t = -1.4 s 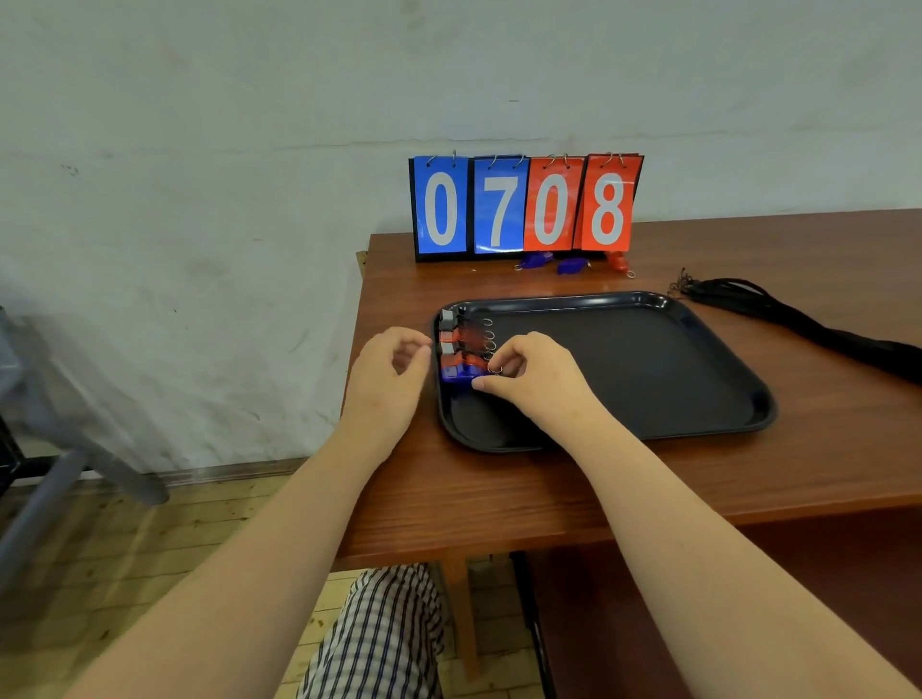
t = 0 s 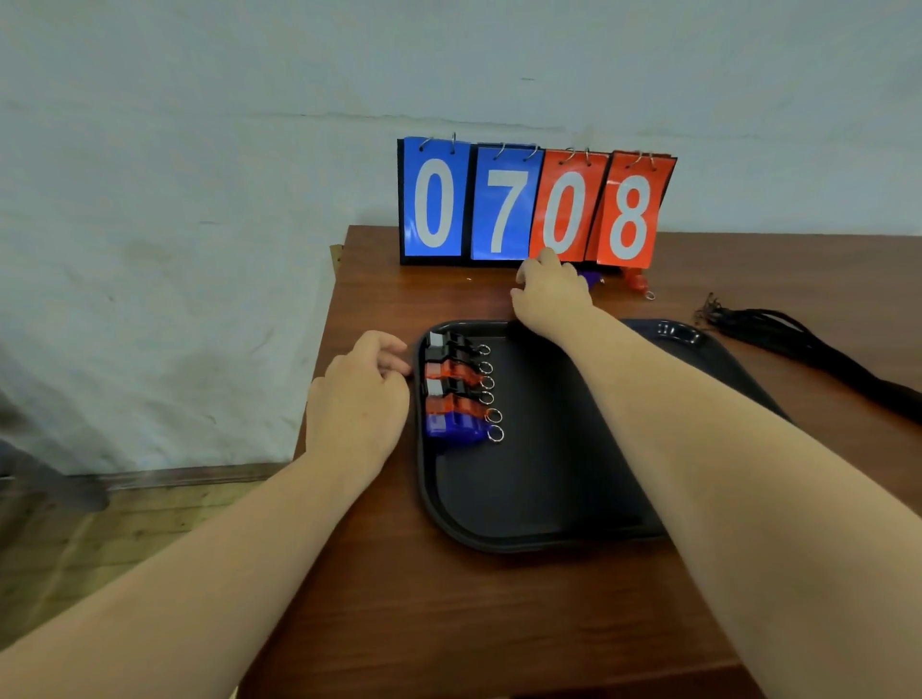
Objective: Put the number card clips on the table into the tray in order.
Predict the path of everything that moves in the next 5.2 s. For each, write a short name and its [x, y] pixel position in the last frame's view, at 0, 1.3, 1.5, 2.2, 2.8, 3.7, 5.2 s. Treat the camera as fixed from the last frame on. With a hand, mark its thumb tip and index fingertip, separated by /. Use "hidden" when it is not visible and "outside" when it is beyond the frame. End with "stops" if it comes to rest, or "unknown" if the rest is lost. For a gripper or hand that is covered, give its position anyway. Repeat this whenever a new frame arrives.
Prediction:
blue plastic whistle with ring: hidden [469, 408] [454, 427] [451, 461] [452, 454] [456, 440] [456, 440]
blue plastic whistle with ring: [589, 280] [589, 280] [589, 280] [589, 280] [589, 280] [589, 280] [558, 292]
left hand: [387, 368]/[401, 345] [390, 363]/[398, 344] [388, 364]/[400, 345] [388, 363]/[402, 348] [387, 362]/[403, 350] [408, 364]/[416, 345] [403, 358]/[412, 344]
right hand: [514, 287]/[522, 274] [468, 422]/[477, 394] [456, 437]/[460, 412] [447, 477]/[457, 446] [453, 469]/[463, 435] [500, 375]/[493, 376] [581, 285]/[569, 277]

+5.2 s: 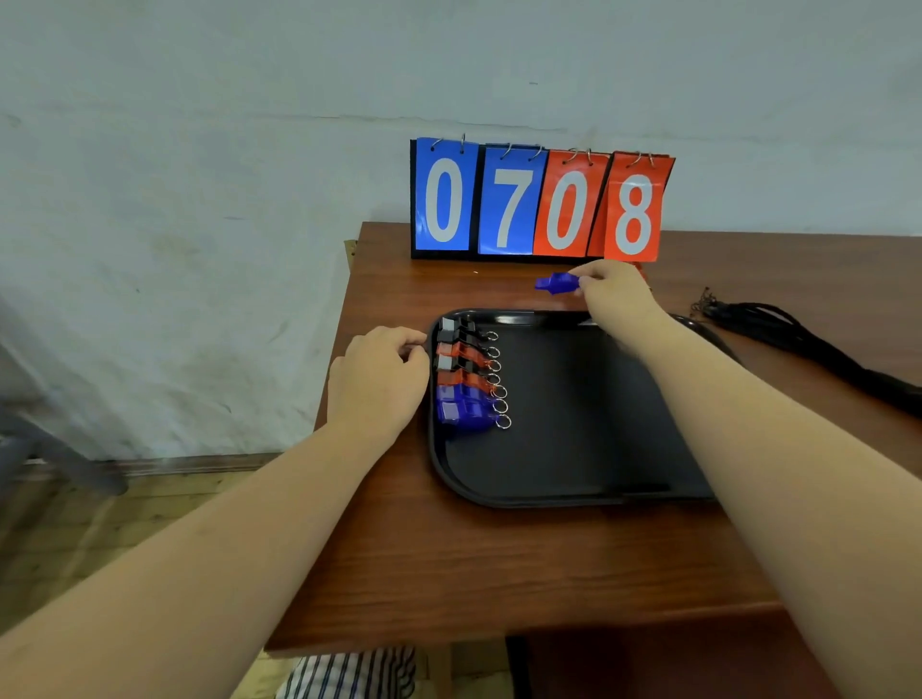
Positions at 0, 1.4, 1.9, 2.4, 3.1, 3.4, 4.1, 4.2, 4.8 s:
blue plastic whistle with ring: [559, 284] [468, 436] stops
right hand: [581, 277]/[570, 270] [463, 452]/[473, 421] [466, 451]/[480, 423] [464, 448]/[481, 420] [464, 436]/[483, 414] [506, 374]/[505, 378] [508, 349]/[503, 346] [514, 329]/[501, 317] [498, 341]/[481, 320]

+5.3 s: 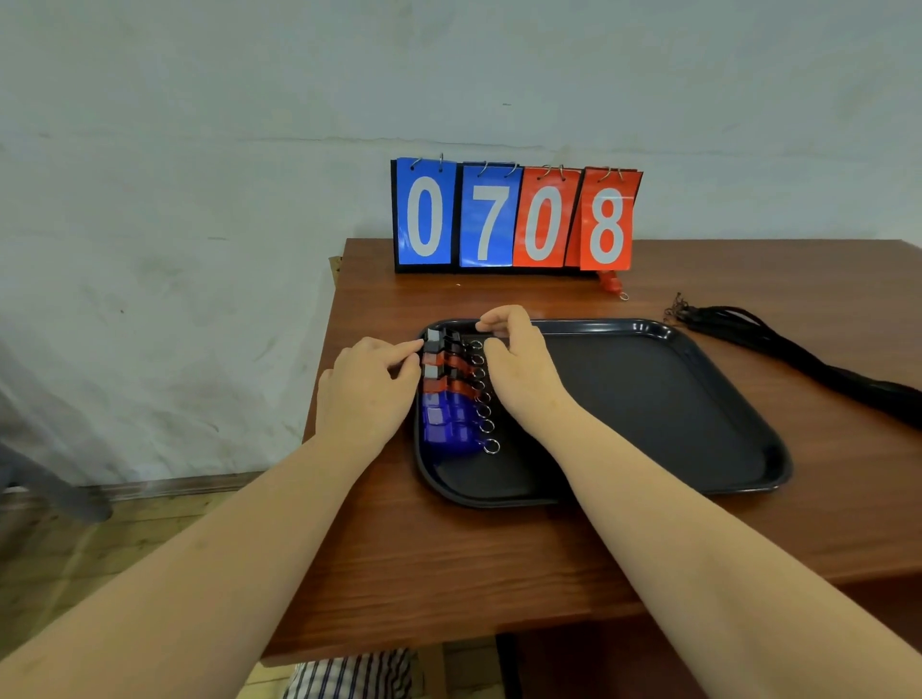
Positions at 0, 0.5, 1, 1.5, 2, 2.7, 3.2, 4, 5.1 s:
red plastic whistle with ring: [611, 282] [596, 280] [585, 279] [525, 299] [493, 383] [449, 465] [456, 460] [455, 458] hidden
left hand: [411, 351]/[415, 333] [410, 352]/[407, 332] [411, 352]/[413, 332] [410, 352]/[410, 335] [410, 351]/[412, 335] [410, 349]/[410, 333] [410, 349]/[410, 333] [409, 349]/[411, 333] [681, 339]/[694, 337]
right hand: [493, 339]/[482, 319] [600, 293]/[601, 281] [580, 288]/[579, 293] [509, 309]/[534, 299] [498, 393]/[500, 359] [452, 477]/[449, 444] [460, 476]/[467, 444] [457, 472]/[469, 447] [725, 352]/[716, 360]

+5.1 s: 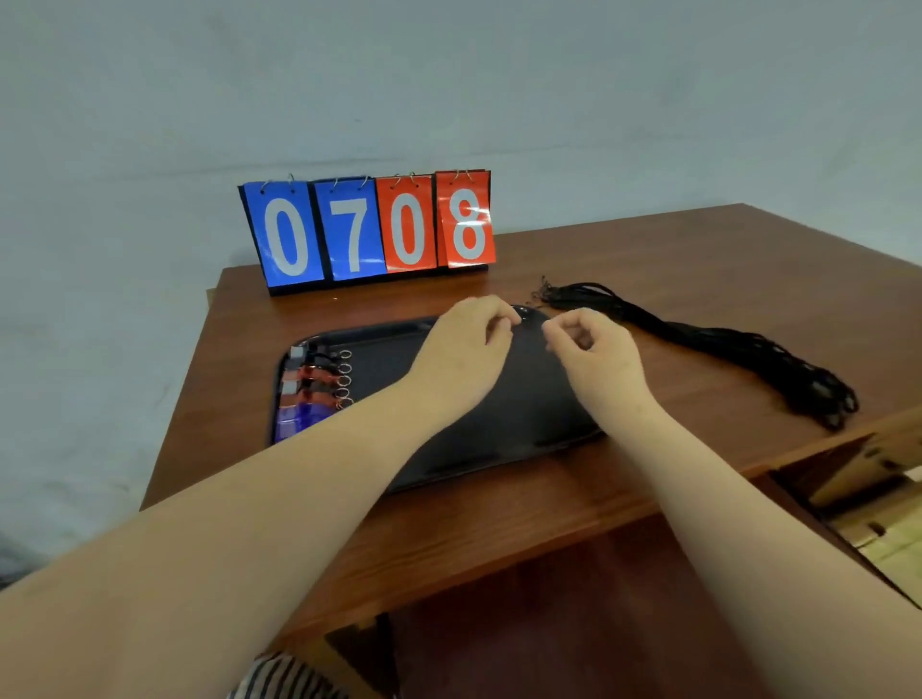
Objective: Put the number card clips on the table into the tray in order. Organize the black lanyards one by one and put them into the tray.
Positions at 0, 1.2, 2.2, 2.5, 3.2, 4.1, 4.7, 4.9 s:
black lanyard: hidden [679, 281] [648, 241] [629, 217] [401, 291] [420, 313] [426, 305] [440, 301]
left hand: [505, 317]/[519, 314] [598, 288]/[622, 276] unknown
right hand: [549, 323]/[544, 331] [650, 298]/[646, 299] unknown

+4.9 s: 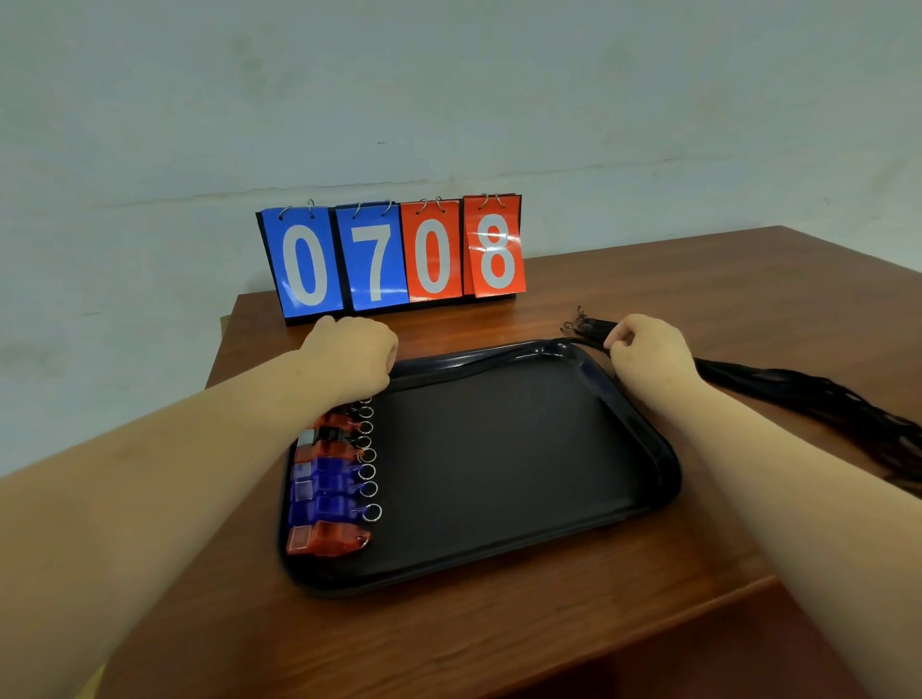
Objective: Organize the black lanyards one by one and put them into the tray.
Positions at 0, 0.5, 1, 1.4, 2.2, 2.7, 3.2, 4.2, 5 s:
black lanyard: hidden hidden [705, 375] [740, 359] [786, 314] [696, 343] [525, 313] [455, 367] [491, 390]
left hand: [384, 369]/[385, 368] [530, 355]/[529, 353] [642, 360]/[645, 358] [654, 360]/[668, 349] [678, 291]/[671, 296] [586, 298]/[592, 298] [546, 320]/[543, 254] [343, 344]/[341, 357] [374, 387]/[374, 394]
right hand: [627, 339]/[607, 344] [671, 365]/[683, 362] [655, 379]/[666, 383] [687, 361]/[690, 371] [737, 338]/[729, 332] [686, 342]/[676, 323] [553, 308]/[534, 264] [622, 326]/[608, 324] [618, 357]/[618, 359]

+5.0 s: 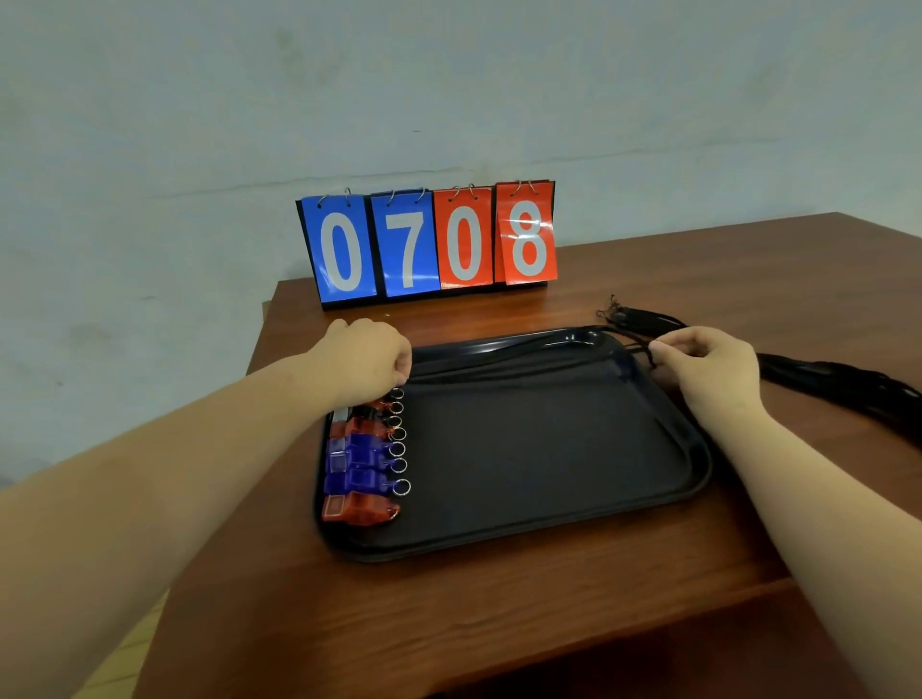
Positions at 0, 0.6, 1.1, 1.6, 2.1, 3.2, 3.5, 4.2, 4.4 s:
black lanyard: [519, 370] [536, 374] [534, 369] [642, 361] [642, 361] [642, 361] [642, 361] hidden hidden
black lanyard: hidden hidden hidden hidden hidden [725, 329] [743, 318] [753, 294] [755, 281]
left hand: [405, 369]/[404, 376] [402, 376]/[403, 384] [400, 374]/[402, 382] [435, 362]/[432, 356] [568, 368]/[569, 361] [688, 331]/[693, 311] [710, 333]/[714, 303] [680, 261]/[691, 253] [685, 238]/[707, 222]
right hand: [651, 345]/[651, 347] [659, 344]/[666, 344] [661, 353]/[645, 346] [681, 339]/[660, 338] [755, 346]/[751, 325] [768, 337]/[755, 344] [790, 327]/[773, 327] [829, 327]/[810, 323] [821, 323]/[806, 319]

